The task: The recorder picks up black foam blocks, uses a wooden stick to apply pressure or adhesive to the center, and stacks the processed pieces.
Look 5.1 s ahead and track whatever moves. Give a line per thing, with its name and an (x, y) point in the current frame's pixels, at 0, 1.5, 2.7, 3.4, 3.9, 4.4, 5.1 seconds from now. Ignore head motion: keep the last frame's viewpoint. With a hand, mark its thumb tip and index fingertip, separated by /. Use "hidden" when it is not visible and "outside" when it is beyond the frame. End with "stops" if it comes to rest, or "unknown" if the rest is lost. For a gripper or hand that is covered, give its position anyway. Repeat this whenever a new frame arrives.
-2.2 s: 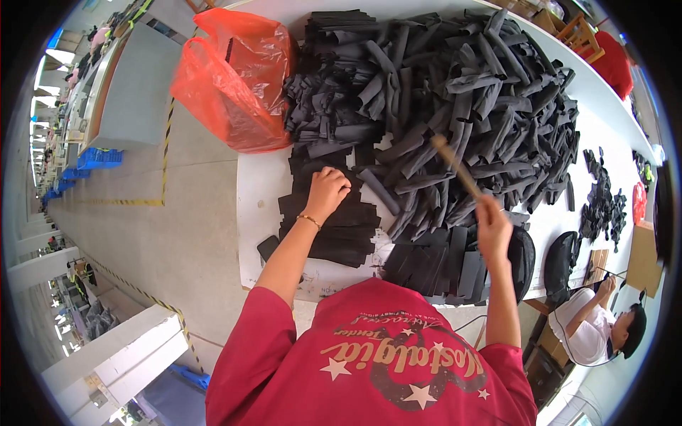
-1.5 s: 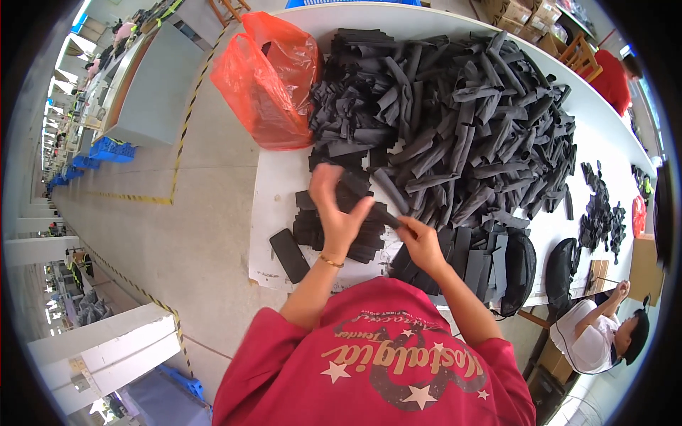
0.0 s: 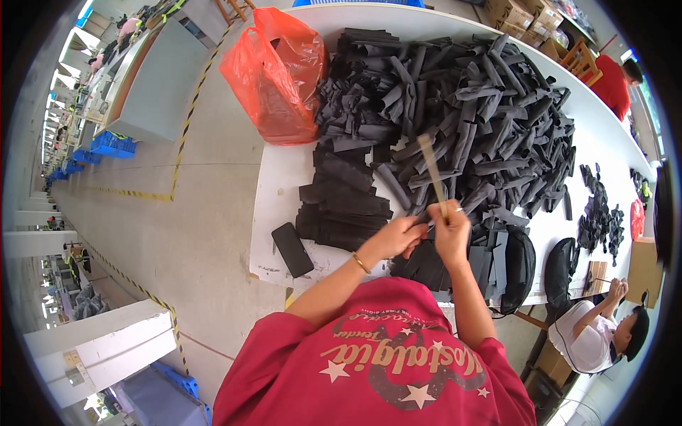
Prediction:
wooden stick: (435, 179) (415, 204) (387, 229) (378, 204) (388, 242) (423, 243) (441, 212)
black fabric sleeve: hidden (357, 189) (363, 214) (373, 203) (370, 215) (361, 189) (395, 203)
left hand: (426, 228)/(423, 237) (361, 193)/(358, 187) (355, 200)/(346, 184) (375, 195)/(383, 194) (359, 173)/(367, 183) (338, 163)/(360, 170) (381, 159)/(383, 168)
right hand: (436, 207)/(437, 210) (446, 218)/(442, 211) (395, 238)/(395, 233) (394, 234)/(395, 231) (399, 261)/(400, 263) (436, 273)/(441, 277) (427, 256)/(435, 246)

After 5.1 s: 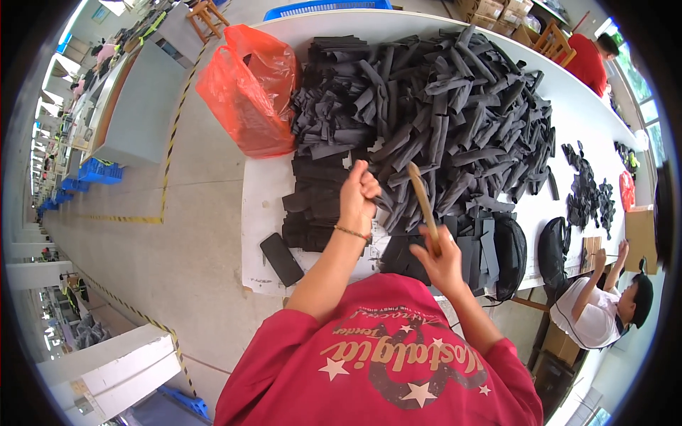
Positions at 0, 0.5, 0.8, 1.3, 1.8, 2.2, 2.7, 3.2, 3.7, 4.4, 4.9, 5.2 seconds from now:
wooden stick: (424, 207) (411, 190) (556, 128) (415, 210) (403, 215) (379, 228) (375, 244) (415, 223) (426, 194) (548, 130) (403, 213) (388, 215)
black fabric sleeve: (378, 202) (390, 255) (511, 131) hidden hidden hidden hidden hidden hidden hidden hidden hidden
black fabric sleeve: hidden hidden hidden (341, 199) (348, 200) (360, 213) (351, 215) (381, 214) (412, 218) hidden hidden hidden
black fabric sleeve: hidden hidden hidden hidden hidden hidden hidden hidden hidden hidden (335, 200) (364, 207)
left hand: (360, 160)/(364, 169) (404, 225)/(405, 218) (390, 231)/(385, 231) (355, 199)/(353, 196) (363, 202)/(363, 198) (344, 191)/(350, 190) (334, 175)/(342, 185) (351, 179)/(359, 189) (421, 222)/(420, 227) (348, 202)/(345, 198) (347, 203)/(347, 200) (363, 205)/(349, 192)
right hand: (414, 251)/(421, 241) (422, 232)/(423, 234) (533, 150)/(533, 150) (439, 220)/(440, 216) (422, 223)/(423, 218) (382, 234)/(381, 228) (389, 261)/(390, 262) (403, 244)/(408, 235) (425, 208)/(425, 210) (538, 126)/(541, 128) (423, 217)/(422, 212) (391, 222)/(390, 212)

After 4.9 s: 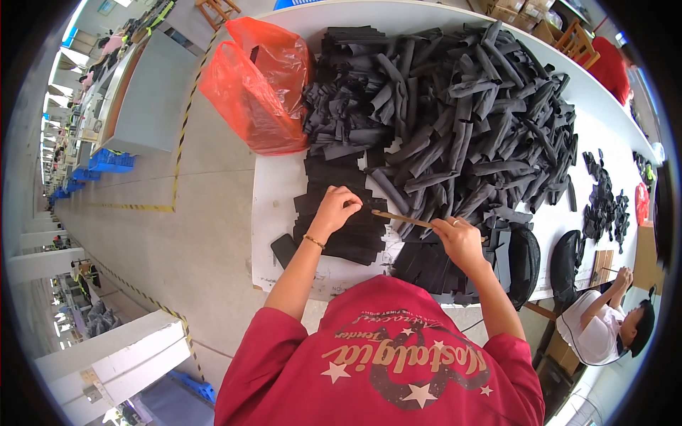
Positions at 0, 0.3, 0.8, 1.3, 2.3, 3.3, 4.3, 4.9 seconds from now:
wooden stick: (417, 223) (400, 225) (389, 241) (407, 256) (419, 203) (535, 169) (568, 187) (446, 221)
black fabric sleeve: (346, 204) (376, 219) (363, 224) (369, 228) (414, 241) hidden (511, 189) hidden
left hand: (359, 208)/(359, 204) (375, 218)/(360, 205) (353, 203)/(362, 205) (340, 197)/(350, 202) (421, 226)/(427, 238) (419, 250)/(415, 268) (422, 269)/(417, 280) (369, 216)/(367, 211)
right hand: (436, 228)/(436, 223) (403, 233)/(403, 222) (391, 252)/(396, 253) (415, 282)/(428, 275) (427, 234)/(426, 232) (507, 185)/(500, 189) (543, 178)/(533, 184) (467, 233)/(467, 227)

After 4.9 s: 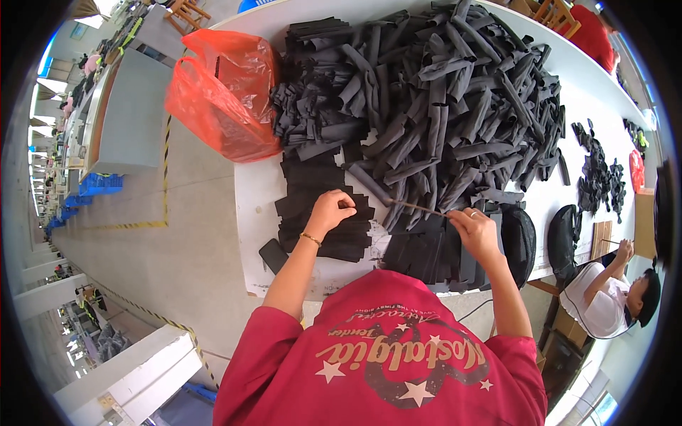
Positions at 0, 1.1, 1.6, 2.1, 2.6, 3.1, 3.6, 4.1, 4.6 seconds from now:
wooden stick: (430, 211) (381, 236) (407, 263) (403, 190) (578, 134) (424, 209) (395, 212) (362, 217) (398, 263)
black fabric sleeve: (341, 206) (356, 213) (364, 225) (402, 237) (522, 144) hidden hidden hidden hidden
black fabric sleeve: hidden hidden hidden hidden hidden (340, 195) (378, 207) (359, 219) (372, 236)
left hand: (353, 211)/(350, 206) (351, 198)/(359, 203) (323, 184)/(335, 192) (413, 236)/(412, 239) (387, 227)/(389, 230) (353, 198)/(353, 194) (380, 217)/(379, 210) (348, 201)/(358, 203) (349, 195)/(360, 203)
right hand: (455, 221)/(454, 214) (383, 246)/(386, 246) (422, 288)/(433, 286) (410, 224)/(413, 227) (560, 141)/(552, 142) (451, 218)/(450, 212) (403, 223)/(401, 211) (382, 239)/(386, 234) (420, 288)/(424, 287)

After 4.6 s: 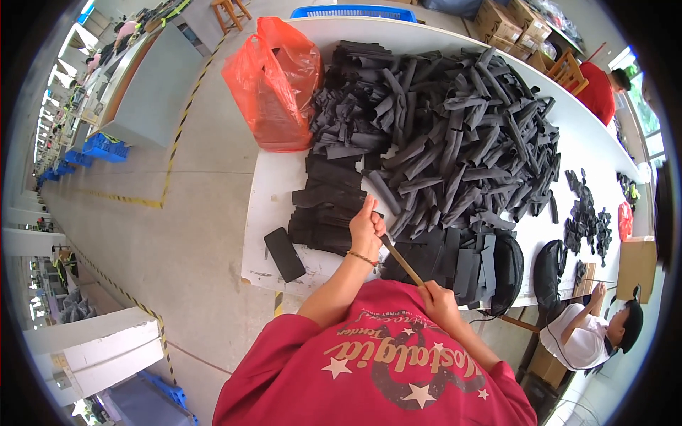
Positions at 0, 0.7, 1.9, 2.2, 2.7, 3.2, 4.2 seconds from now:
wooden stick: (403, 263) (408, 268) (394, 233) (462, 174) (450, 179) (410, 224) (391, 257)
black fabric sleeve: (383, 235) (384, 232) (388, 259) (433, 237) hidden hidden hidden
black fabric sleeve: hidden hidden hidden hidden (343, 208) (372, 209) (365, 220)
left hand: (369, 194)/(376, 203) (374, 197)/(383, 206) (339, 185)/(354, 195) (420, 259)/(415, 263) (350, 209)/(349, 204) (381, 216)/(381, 211) (350, 181)/(356, 195)
right hand: (421, 288)/(425, 289) (427, 300)/(432, 301) (404, 269)/(410, 266) (460, 216)/(461, 219) (476, 211)/(474, 201) (424, 234)/(422, 224) (409, 285)/(410, 283)

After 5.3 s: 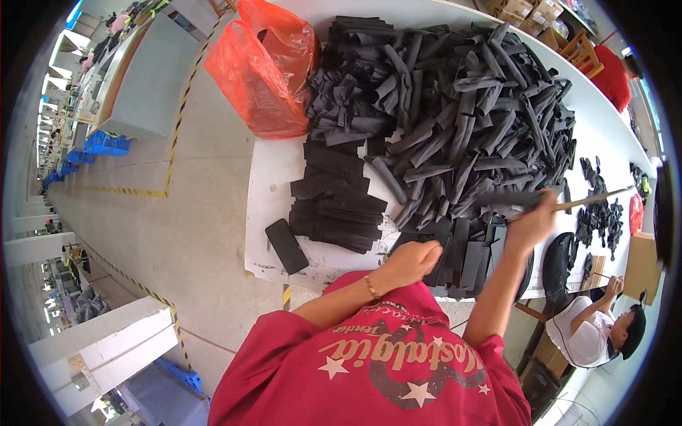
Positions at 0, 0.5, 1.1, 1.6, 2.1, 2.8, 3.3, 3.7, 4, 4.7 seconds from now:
wooden stick: (572, 203) (522, 145) (420, 221) (378, 210) (397, 256) (405, 261) (388, 273) (397, 192) (429, 177) (531, 145)
black fabric sleeve: hidden (361, 199) (401, 215) (373, 209) (380, 227) (386, 228) (353, 230) (388, 221) (406, 219) hidden
left hand: (436, 248)/(429, 261) (372, 201)/(374, 196) (399, 211)/(400, 205) (369, 195)/(377, 193) (364, 187)/(373, 194) (376, 194)/(386, 200) (337, 181)/(344, 180) (352, 181)/(364, 186) (402, 222)/(401, 206) (371, 209)/(370, 203)
right hand: (551, 191)/(541, 191) (525, 186)/(523, 176) (427, 232)/(427, 221) (398, 236)/(399, 232) (409, 279)/(412, 277) (414, 283)/(418, 284) (411, 297)/(419, 296) (401, 236)/(408, 226) (412, 218)/(414, 217) (527, 185)/(522, 176)

